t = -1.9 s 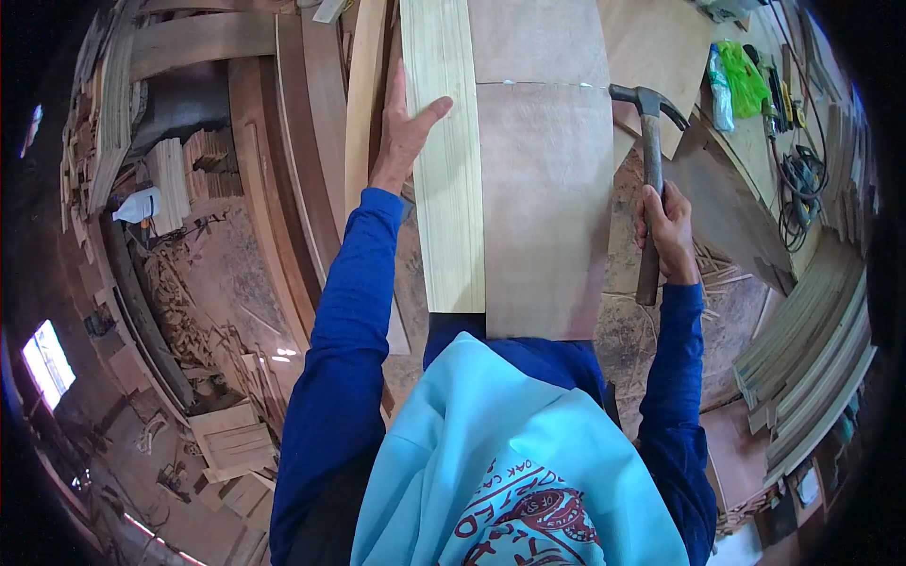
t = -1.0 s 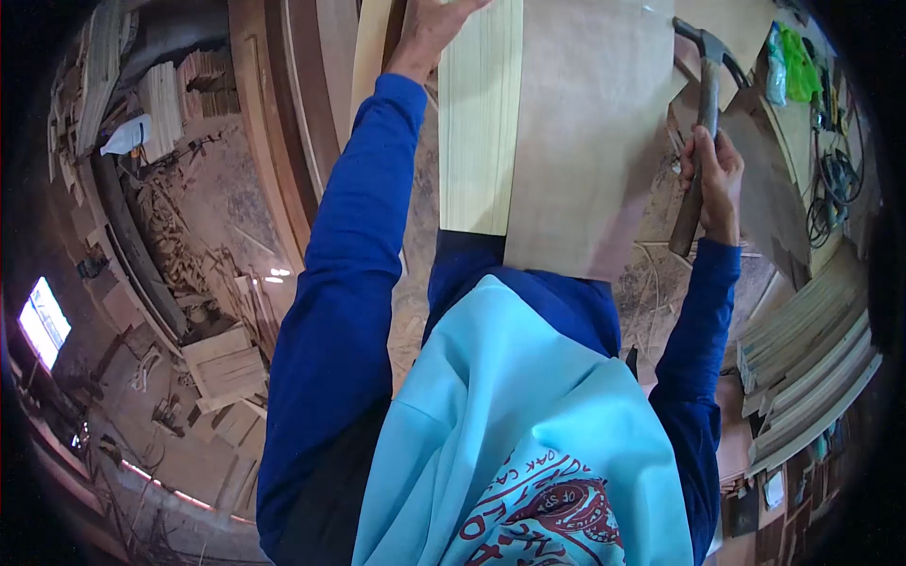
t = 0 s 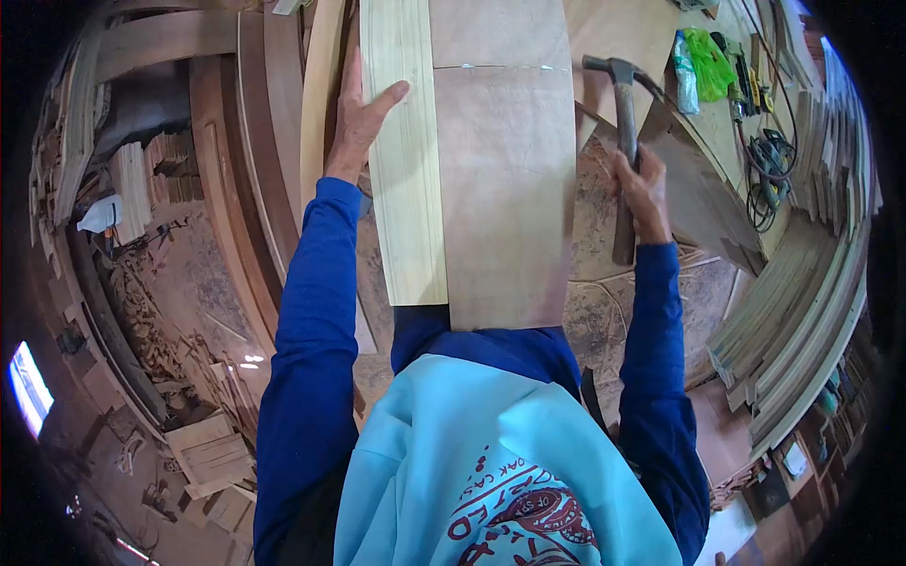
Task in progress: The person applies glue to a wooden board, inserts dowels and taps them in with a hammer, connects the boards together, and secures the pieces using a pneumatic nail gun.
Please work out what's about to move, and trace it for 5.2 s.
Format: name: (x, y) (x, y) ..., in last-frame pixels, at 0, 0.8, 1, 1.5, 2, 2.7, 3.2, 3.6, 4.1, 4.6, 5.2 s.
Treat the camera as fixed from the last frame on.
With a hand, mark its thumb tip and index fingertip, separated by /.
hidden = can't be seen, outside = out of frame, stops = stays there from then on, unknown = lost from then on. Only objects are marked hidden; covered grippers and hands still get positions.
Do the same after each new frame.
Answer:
claw hammer: (626, 130) (631, 94) stops
pale yellow-green wooden plank: (401, 102) (405, 145) (407, 169) (378, 131) stops
left hand: (411, 86)/(367, 51) (410, 84)/(371, 46) (408, 83)/(371, 46) (347, 99)/(313, 69) (406, 385)/(403, 389) (420, 355)/(421, 343) (415, 317)/(417, 308) (425, 298)/(427, 289) (431, 285)/(434, 275) stops
right hand: (611, 151)/(618, 160) (535, 89)/(568, 35) (540, 93)/(581, 48) (615, 320)/(625, 314) (485, 367)/(483, 357) (470, 343)/(473, 331) (479, 325)/(479, 320) (485, 323)/(486, 319) (491, 323)/(499, 314) stops

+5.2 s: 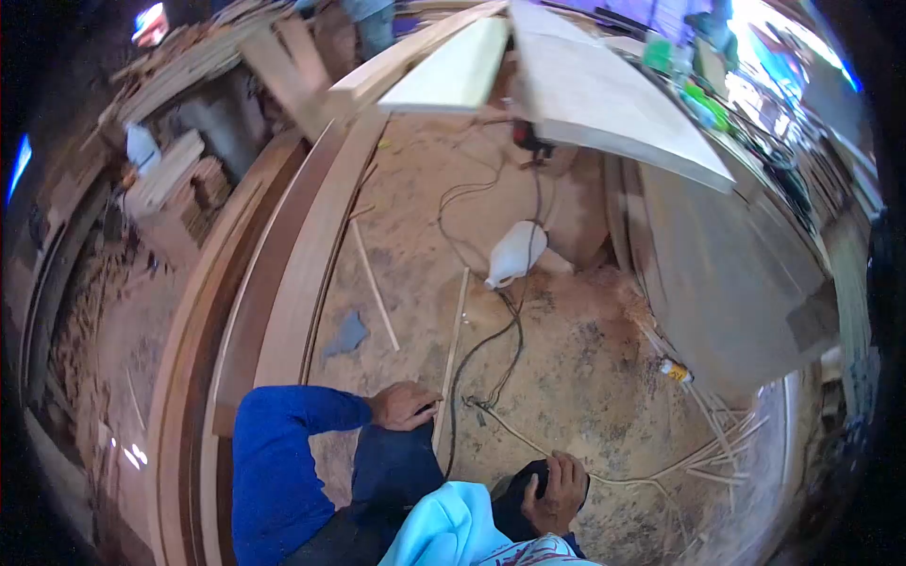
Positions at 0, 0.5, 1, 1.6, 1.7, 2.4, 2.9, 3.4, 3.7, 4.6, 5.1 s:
green pneumatic nail gun: (728, 125) (728, 125) (728, 125) (728, 125) (728, 125) (728, 125) (718, 116) (721, 114) (741, 64) (645, 3) outside
left hand: (431, 414)/(437, 399) (412, 411)/(420, 396) (400, 436)/(411, 421) (367, 538)/(365, 522) (391, 535)/(382, 517) (778, 125)/(767, 120) (735, 101)/(720, 101) (722, 70)/(711, 73) (720, 66)/(710, 67) (726, 89)/(708, 84) (666, 13)/(650, 13)
right hand: (539, 477)/(551, 461) (517, 474)/(530, 458) (527, 475)/(536, 460) (603, 521)/(614, 500) (630, 505)/(632, 487) (771, 173)/(771, 173) (721, 130)/(722, 127) (719, 116)/(725, 124) (744, 57)/(745, 66) outside outside

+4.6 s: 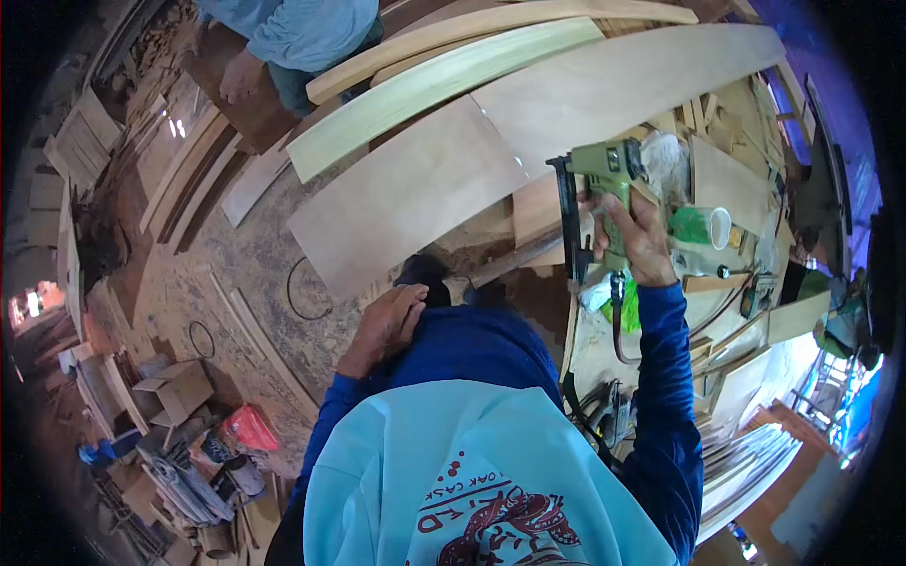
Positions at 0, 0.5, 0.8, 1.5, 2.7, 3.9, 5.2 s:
green pneumatic nail gun: (597, 198) (520, 108) (551, 86) (562, 114) stops
left hand: (421, 306)/(424, 290) (383, 244)/(386, 230) (434, 349)/(481, 328) (458, 287)/(483, 276) (456, 225)/(490, 240) (661, 314)/(634, 205) unknown
right hand: (609, 197)/(593, 193) (517, 126)/(523, 106) (563, 112)/(568, 82) (545, 177)/(533, 143) (530, 263)/(497, 214) (837, 298)/(845, 286) (842, 347)/(841, 336)

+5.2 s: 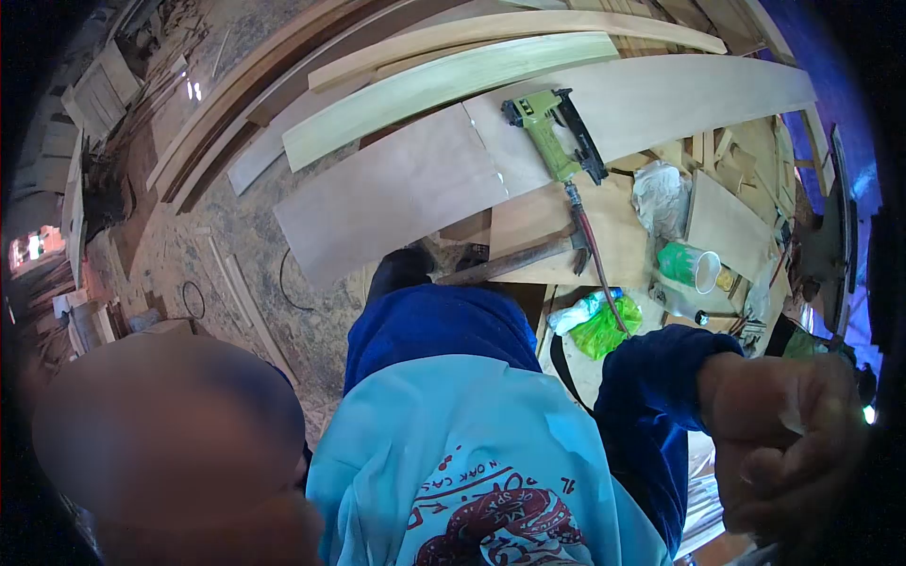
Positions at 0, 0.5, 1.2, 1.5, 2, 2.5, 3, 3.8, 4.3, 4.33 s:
right hand: (765, 477)/(768, 464) (546, 148)/(562, 125) (577, 135)/(597, 120) (632, 124)/(645, 108) (606, 143)/(621, 104) (601, 145)/(616, 105) (604, 145)/(618, 103) (447, 358)/(451, 358) (287, 336)/(299, 333) (281, 337)/(293, 334)

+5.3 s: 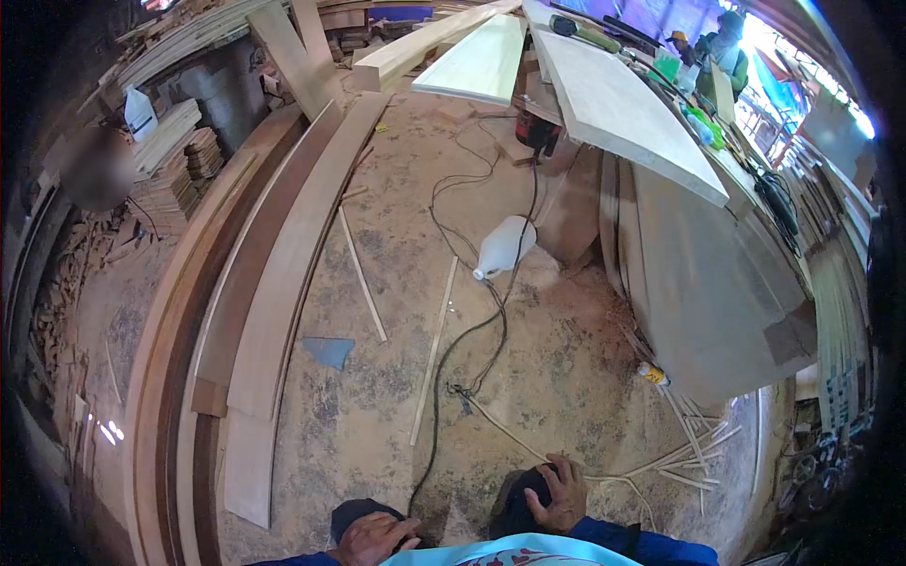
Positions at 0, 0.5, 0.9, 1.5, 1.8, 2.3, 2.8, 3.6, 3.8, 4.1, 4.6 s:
left hand: (416, 543)/(417, 523) (417, 533)/(417, 513) (422, 529)/(423, 508) (439, 527)/(441, 512) (441, 515)/(444, 501) (440, 533)/(442, 516) outside (741, 113)/(709, 89) (696, 48)/(674, 36) (658, 55)/(638, 46) (656, 44)/(637, 39)
right hand: (529, 494)/(541, 471) (524, 490)/(535, 468) (520, 486)/(533, 463) (550, 529)/(570, 505) (559, 520)/(580, 496) (557, 518)/(572, 494) outside/(616, 544) (706, 82)/(701, 76) (670, 53)/(665, 46) (626, 38)/(619, 27) (594, 51)/(584, 39)

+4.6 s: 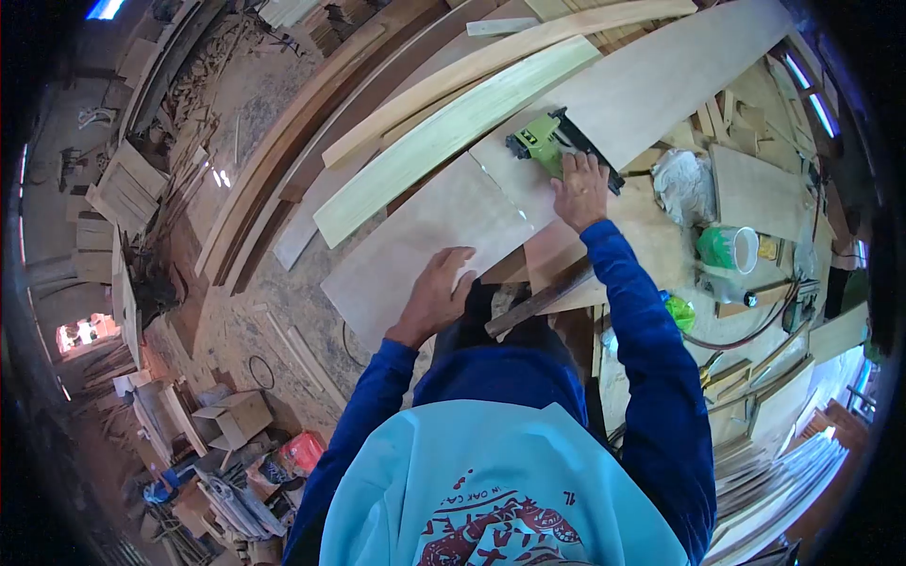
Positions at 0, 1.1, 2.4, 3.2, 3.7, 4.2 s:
green pneumatic nail gun: (561, 147) (417, 233) (466, 174) (473, 168) stops
left hand: (471, 275)/(471, 253) (366, 207)/(417, 194) (465, 143)/(468, 157) (470, 135)/(474, 151) stops
right hand: (557, 185)/(566, 161) (576, 275)/(573, 264) (573, 177)/(572, 124) (574, 181)/(571, 123) (573, 175)/(574, 123) (580, 151)/(576, 124)

